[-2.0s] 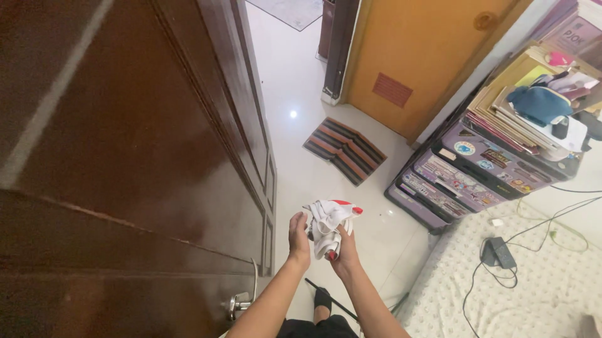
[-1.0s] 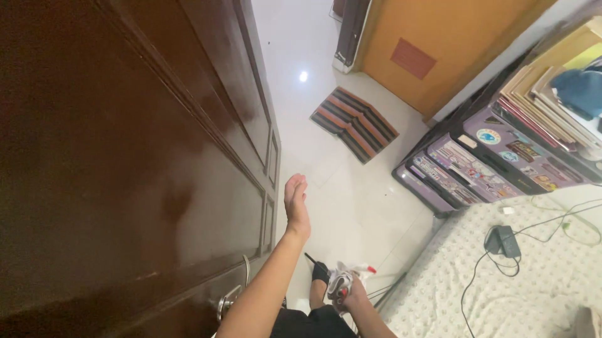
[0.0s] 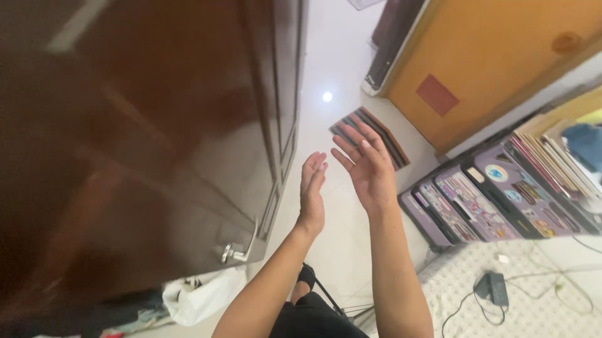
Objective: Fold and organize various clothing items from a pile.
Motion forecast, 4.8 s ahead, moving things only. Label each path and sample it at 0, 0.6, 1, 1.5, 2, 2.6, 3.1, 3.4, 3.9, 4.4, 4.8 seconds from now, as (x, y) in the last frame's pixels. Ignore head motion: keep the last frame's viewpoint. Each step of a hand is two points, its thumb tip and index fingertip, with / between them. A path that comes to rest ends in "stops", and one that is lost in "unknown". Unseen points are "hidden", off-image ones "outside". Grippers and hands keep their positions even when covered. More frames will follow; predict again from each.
left hand: (320, 166)/(318, 151) (253, 260)/(264, 217) outside/(189, 289) outside outside outside outside outside outside outside outside
right hand: (363, 143)/(357, 122) (312, 244)/(309, 210) (262, 327)/(258, 290) outside outside outside outside outside outside outside outside

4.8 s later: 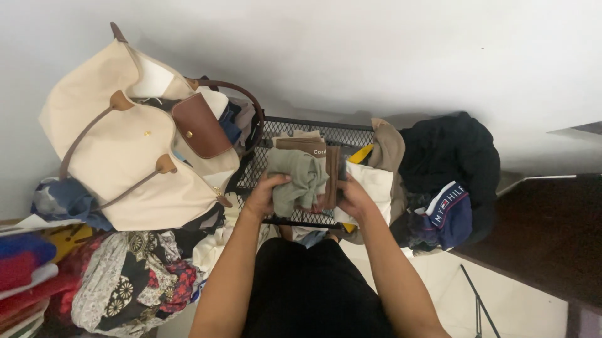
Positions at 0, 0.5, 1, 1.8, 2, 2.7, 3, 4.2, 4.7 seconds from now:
navy briefs with logo waistband: (446, 215) (446, 215) (446, 215) (461, 209) (458, 197) (362, 185) (363, 185) (361, 199) (345, 193)
left hand: (287, 179)/(295, 165) (295, 181)/(271, 153) (369, 188)/(376, 177) (461, 207)/(457, 193) (461, 195)/(454, 181) (370, 179)/(357, 166) (370, 180)/(357, 167) (341, 185)/(343, 179) (334, 175)/(325, 167)
right hand: (330, 179)/(326, 168) (338, 175)/(337, 165) (419, 187)/(425, 177) (470, 200)/(469, 198) (474, 187)/(468, 182) (377, 171)/(370, 163) (380, 170)/(374, 165) (371, 186)/(375, 176) (359, 181)/(350, 170)

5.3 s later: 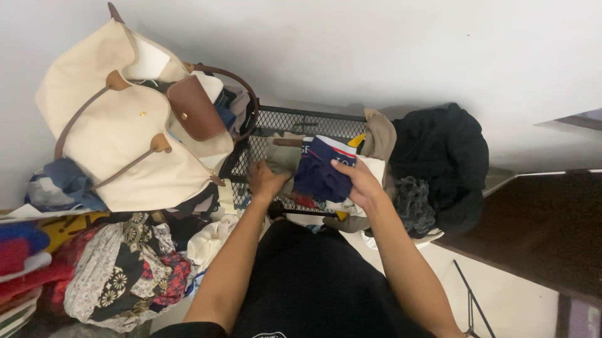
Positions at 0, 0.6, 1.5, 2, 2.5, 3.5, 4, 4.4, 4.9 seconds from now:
navy briefs with logo waistband: (325, 171) (303, 172) (303, 175) (301, 174) (303, 175) (348, 189) (397, 225) (451, 284) outside
stack of folded green and brown underwear: (284, 158) (301, 143) (300, 146) (297, 145) (299, 145) (366, 147) (431, 197) (498, 284) outside
folded white garment: (370, 176) (370, 176) (364, 186) (359, 188) (364, 191) hidden hidden hidden hidden
left hand: (291, 173)/(264, 160) (299, 169)/(295, 148) (307, 171)/(292, 158) (305, 171)/(293, 163) (308, 172)/(282, 154) (354, 182)/(357, 166) (417, 226)/(408, 174) (477, 295)/(489, 249) outside
right hand: (335, 162)/(332, 153) (320, 167)/(325, 156) (371, 191)/(380, 171) (362, 186)/(375, 177) (365, 185)/(367, 176) (386, 167)/(368, 161) (445, 220)/(423, 202) (489, 319)/(466, 287) outside

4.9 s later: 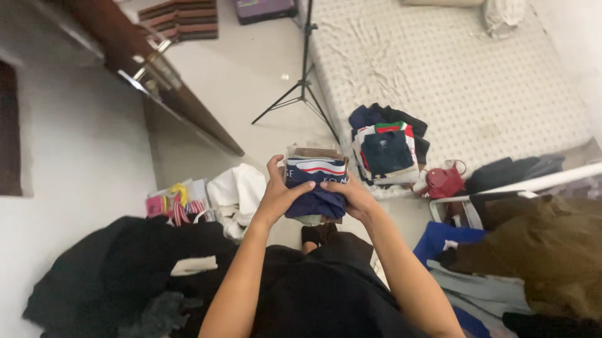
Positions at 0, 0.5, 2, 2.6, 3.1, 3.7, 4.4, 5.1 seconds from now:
navy briefs with logo waistband: (315, 188) (367, 116) (378, 38) (373, 26) (376, 30) (375, 98) (375, 98) hidden
stack of folded green and brown underwear: (316, 153) (380, 89) (382, 26) (369, 16) (374, 20) (372, 83) (372, 83) hidden
left hand: (312, 185)/(281, 153) (366, 107)/(357, 98) (377, 31)/(371, 31) (371, 24)/(359, 30) (370, 23)/(358, 28) (373, 31)/(360, 38) (336, 40)/(316, 51) (291, 177)/(274, 194)
right hand: (323, 186)/(321, 168) (376, 113)/(381, 102) (381, 38)/(385, 39) (379, 23)/(384, 25) (380, 26)/(388, 24) (380, 32)/(384, 31) (356, 26)/(350, 24) (295, 138)/(279, 137)

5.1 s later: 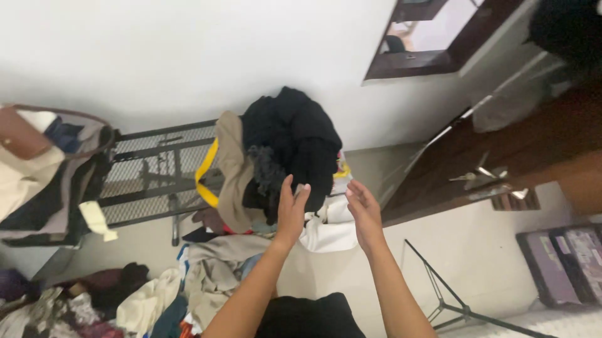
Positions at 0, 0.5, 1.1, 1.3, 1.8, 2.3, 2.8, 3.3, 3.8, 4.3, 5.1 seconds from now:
black button-up shirt: (303, 136) (303, 136) (303, 136) (303, 136) (305, 126) (305, 125) (297, 130) (303, 117) (377, 127) (357, 140) (333, 156)
left hand: (306, 187)/(291, 176) (213, 194)/(203, 190) (239, 168)/(229, 166) (255, 162)/(245, 158) (260, 158)/(249, 148) (283, 180)/(288, 156) (257, 171)/(254, 150) (252, 167)/(244, 148) (255, 167)/(244, 149) (272, 149)/(257, 127) (322, 98)/(329, 95)
right hand: (350, 192)/(352, 181) (259, 185)/(263, 174) (294, 156)/(308, 138) (288, 161)/(307, 132) (305, 145)/(307, 139) (295, 146)/(300, 125) (301, 132)/(304, 133) (360, 72)/(357, 67) (467, 83)/(475, 57) unknown

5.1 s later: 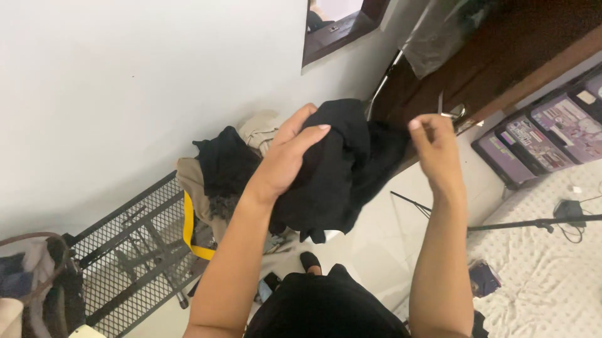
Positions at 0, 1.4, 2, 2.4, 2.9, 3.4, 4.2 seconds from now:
black button-up shirt: (337, 169) (331, 164) (323, 140) (320, 155) (380, 109) (391, 133) (401, 155)
left hand: (324, 129)/(328, 122) (338, 129)/(315, 125) (280, 73)/(309, 74) (356, 82)/(364, 80) (353, 118)/(356, 66) (300, 109)/(296, 99) (408, 159)/(414, 119)
right hand: (414, 123)/(416, 122) (368, 135)/(370, 120) (387, 93)/(400, 86) (358, 114)/(371, 65) (457, 70)/(462, 61) (519, 85)/(523, 77) (450, 135)/(438, 123)

